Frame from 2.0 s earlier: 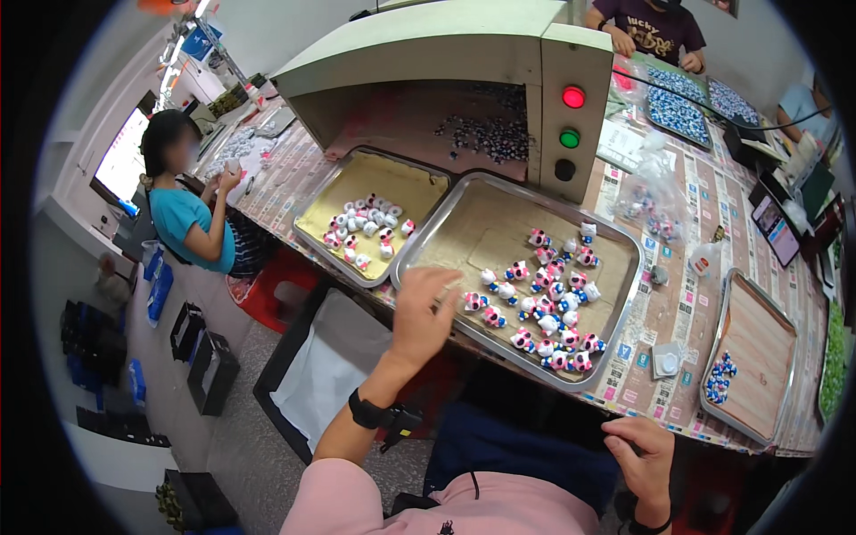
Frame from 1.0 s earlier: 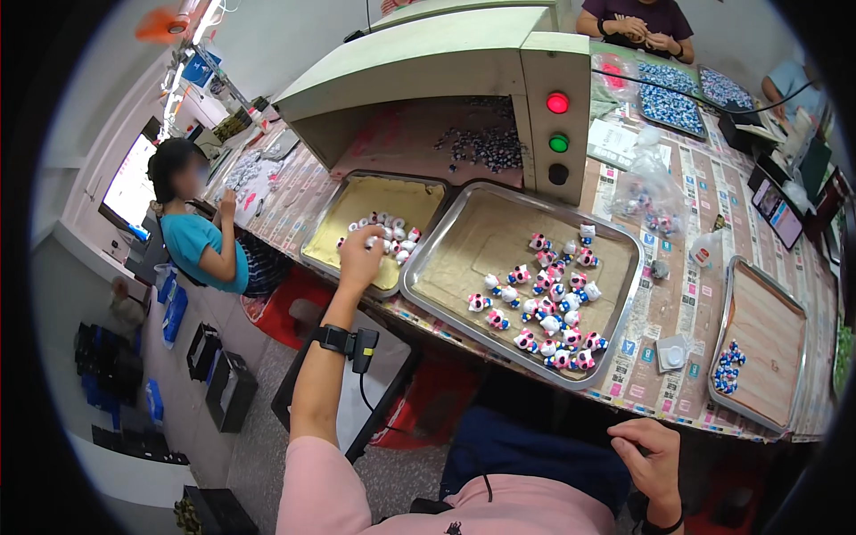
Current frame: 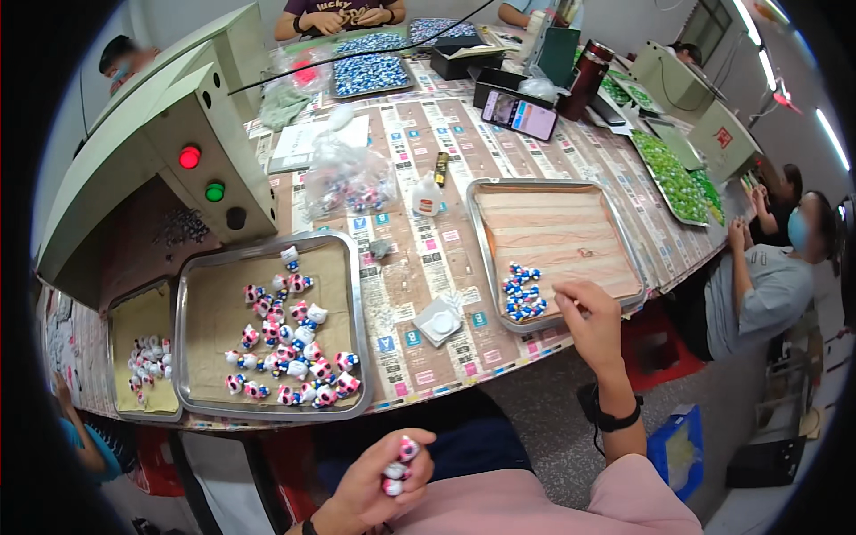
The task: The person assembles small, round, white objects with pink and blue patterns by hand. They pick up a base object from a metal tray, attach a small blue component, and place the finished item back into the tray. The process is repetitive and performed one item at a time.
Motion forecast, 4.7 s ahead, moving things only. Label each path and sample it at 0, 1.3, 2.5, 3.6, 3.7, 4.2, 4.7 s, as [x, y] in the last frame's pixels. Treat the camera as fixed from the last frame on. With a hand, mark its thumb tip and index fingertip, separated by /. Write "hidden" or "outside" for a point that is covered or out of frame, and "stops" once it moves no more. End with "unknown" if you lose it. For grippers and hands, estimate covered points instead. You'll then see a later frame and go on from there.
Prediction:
white and pink toy head: [408, 448] [421, 418] [432, 405] [224, 373] [218, 379] hidden hidden
white and pink toy head: [396, 471] [407, 442] hidden hidden hidden hidden [402, 434]
white and pink toy head: [392, 487] [405, 458] [411, 452] [220, 399] [212, 398] [283, 434] [388, 466]
small blue toy body: hidden [478, 351] [441, 399] [235, 364] [226, 373] hidden hidden
left hand: [384, 435]/[422, 438] [405, 414]/[430, 403] [418, 411]/[431, 392] [236, 377]/[226, 369] [222, 379]/[214, 372] [269, 409]/[298, 426] [380, 428]/[409, 419]
right hand: [559, 301]/[556, 289] [481, 358]/[472, 338] [450, 403]/[442, 384] [503, 373]/[501, 354] [522, 356]/[520, 342] [558, 290]/[555, 278] [534, 285]/[532, 270]

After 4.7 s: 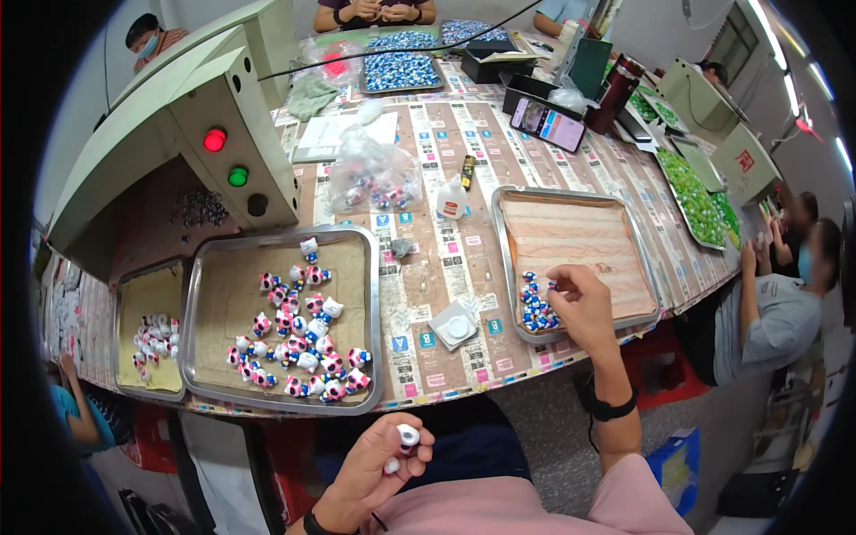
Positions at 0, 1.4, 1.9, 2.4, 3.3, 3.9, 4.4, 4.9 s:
white and pink toy head: [408, 435] [419, 420] [428, 415] [430, 418] [436, 423] [549, 222] [549, 207] [549, 207]
white and pink toy head: [391, 465] [406, 425] [409, 422] [411, 424] [411, 428] [420, 432] [411, 436] [405, 426]
white and pink toy head: hidden hidden hidden hidden hidden [404, 463] [392, 465] [385, 461]
small blue toy body: [551, 285] [464, 325] [447, 409] [452, 408] [454, 422] [557, 222] hidden hidden
left hand: [387, 427]/[416, 420] [417, 422]/[432, 398] [423, 419]/[435, 400] [425, 422]/[434, 404] [440, 429]/[443, 411] [415, 430]/[433, 411] [394, 430]/[414, 416] [387, 423]/[406, 403]
right hand: [551, 294]/[551, 279] [475, 330]/[469, 319] [460, 415]/[450, 396] [463, 415]/[454, 395] [462, 429]/[453, 413] [560, 227]/[558, 219] [544, 272]/[538, 260] [530, 291]/[521, 282]

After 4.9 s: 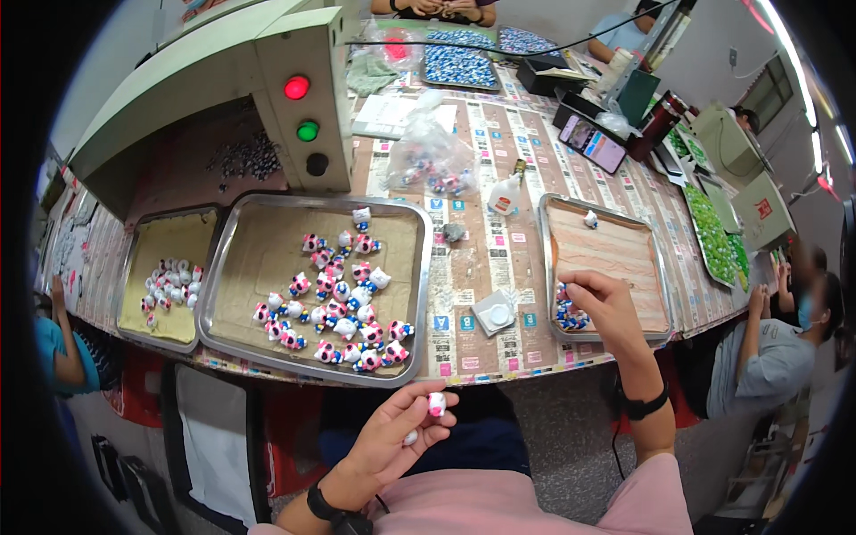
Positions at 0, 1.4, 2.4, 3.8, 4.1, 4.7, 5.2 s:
white and pink toy head: [411, 437] hidden hidden [459, 404] [456, 395] stops
small blue toy body: [562, 286] [497, 342] [462, 413] hidden hidden hidden hidden
small blue toy body: hidden hidden hidden [569, 288] [545, 345] [507, 313] [501, 346]
left hand: [420, 399]/[440, 381] [440, 404]/[449, 384] [446, 412]/[455, 392] [451, 402]/[470, 388] [446, 398]/[465, 378] [445, 400]/[460, 386] [452, 399]/[463, 381]
right hand: [569, 292]/[561, 283] [508, 350]/[502, 336] [472, 422]/[465, 401] [569, 294]/[570, 283] [547, 349]/[544, 334] [516, 319]/[515, 309] [511, 353]/[509, 341]

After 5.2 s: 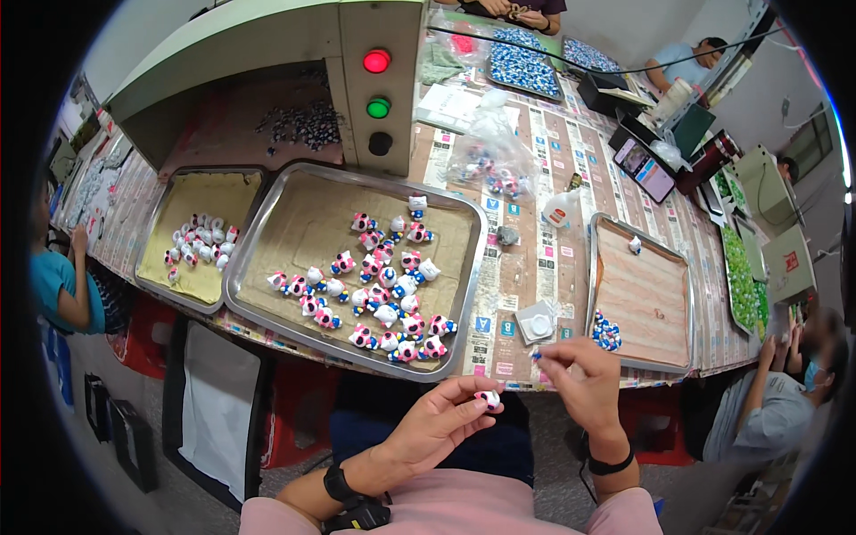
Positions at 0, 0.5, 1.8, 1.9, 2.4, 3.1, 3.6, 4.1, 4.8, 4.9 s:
white and pink toy head: [490, 401] [497, 403] [277, 281] [277, 281] [277, 281] [277, 281] [277, 281] hidden hidden hidden
white and pink toy head: hidden hidden hidden hidden hidden [178, 224] [177, 233] [260, 292] [498, 398] [497, 396]
white and pink toy head: hidden hidden hidden hidden hidden [181, 245] [184, 248] [257, 310] [476, 422] [474, 419]
white and pink toy head: hidden hidden hidden hidden hidden [178, 259] [190, 264] [257, 326] [459, 437] [459, 433]
small blue toy body: [536, 356] [507, 404] hidden hidden hidden hidden hidden hidden hidden hidden
small blue toy body: hidden hidden hidden hidden hidden hidden hidden hidden [605, 312] [598, 329]
left hand: [480, 403]/[494, 385] [490, 411]/[500, 389] [247, 290]/[247, 279] [208, 273]/[201, 253] [207, 257]/[194, 236] [176, 228]/[186, 222] [172, 227]/[187, 231] [277, 326]/[311, 304] [486, 400]/[507, 384] [485, 397]/[507, 378]
right hand: [545, 364]/[545, 352] [515, 410]/[516, 395] [532, 393]/[526, 384] [529, 392]/[523, 383] [523, 398]/[517, 390] [529, 395]/[523, 388] [531, 393]/[525, 388] [632, 344]/[633, 332] [604, 321]/[606, 312] [597, 337]/[599, 327]

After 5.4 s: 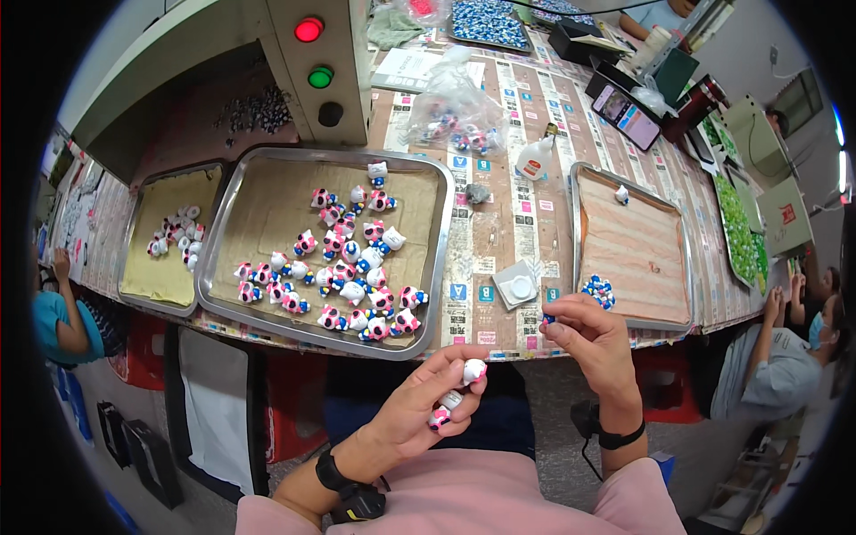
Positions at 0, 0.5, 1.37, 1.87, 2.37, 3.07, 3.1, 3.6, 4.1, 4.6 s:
white and pink toy head: [473, 372] [475, 386] [481, 371] [490, 377] [491, 386] [251, 254] [250, 253] [254, 241] stops
white and pink toy head: [451, 400] [455, 402] [463, 405] [464, 380] [459, 385] [436, 390] [434, 390] [417, 393] [450, 401] [457, 385]
white and pink toy head: [440, 417] [441, 425] [453, 422] [458, 423] hidden hidden hidden [407, 413] [420, 425] [423, 415]
small blue toy body: [550, 320] [534, 288] [513, 361] [505, 378] [506, 388] [264, 250] [262, 248] [264, 238] stops
small blue toy body: hidden hidden hidden hidden hidden hidden hidden hidden [590, 286] [615, 282]
left hand: [460, 368]/[481, 354] [472, 389]/[493, 372] [463, 362]/[491, 359] [480, 371]/[496, 365] [486, 383]/[494, 379] [244, 250]/[241, 243] [244, 249]/[241, 242] [399, 381]/[426, 382] [438, 390]/[457, 384] [442, 377]/[464, 365]
right hand: [550, 329]/[548, 308] [543, 295]/[538, 280] [525, 367]/[523, 347] [515, 386]/[514, 368] [504, 400]/[510, 386] [510, 382]/[510, 370] [512, 382]/[512, 369] [619, 301]/[620, 288] [593, 292]/[591, 280] [609, 293]/[610, 280]

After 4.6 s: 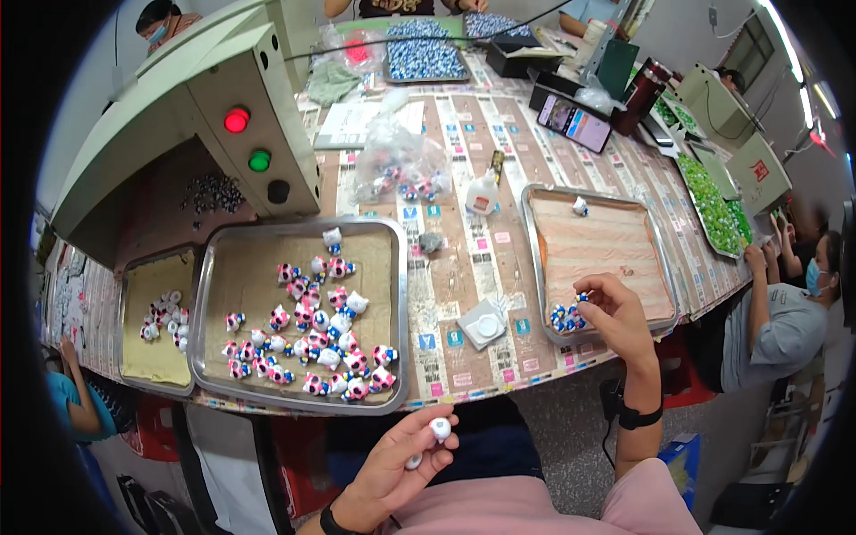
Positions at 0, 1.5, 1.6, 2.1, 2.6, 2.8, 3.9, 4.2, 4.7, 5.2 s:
white and pink toy head: [440, 428] [453, 425] [458, 420] [466, 415] [463, 424] [459, 429] hidden hidden hidden hidden
white and pink toy head: [413, 460] [431, 433] [432, 429] [439, 427] [432, 432] [427, 436] [352, 427] [449, 439] [443, 413] [446, 415]
small blue toy body: [583, 297] [492, 321] [495, 324] [480, 412] [475, 422] [472, 428] hidden hidden hidden hidden
small blue toy body: hidden hidden hidden hidden hidden hidden [577, 303] [581, 293] [521, 336] [504, 322]
left hand: [422, 424]/[445, 409] [439, 431]/[457, 405] [439, 428]/[458, 402] [451, 422]/[464, 399] [458, 429]/[465, 409] [453, 432]/[462, 414] [351, 428]/[361, 415] [440, 439]/[458, 424] [427, 416]/[445, 392] [432, 418]/[451, 393]
right hand: [579, 309]/[578, 296] [503, 323]/[500, 314] [504, 329]/[503, 319] [488, 419]/[484, 402] [483, 430]/[480, 418] [479, 437]/[474, 423] [582, 308]/[580, 296] [582, 303]/[576, 285] [532, 343]/[517, 328] [512, 327]/[508, 312]

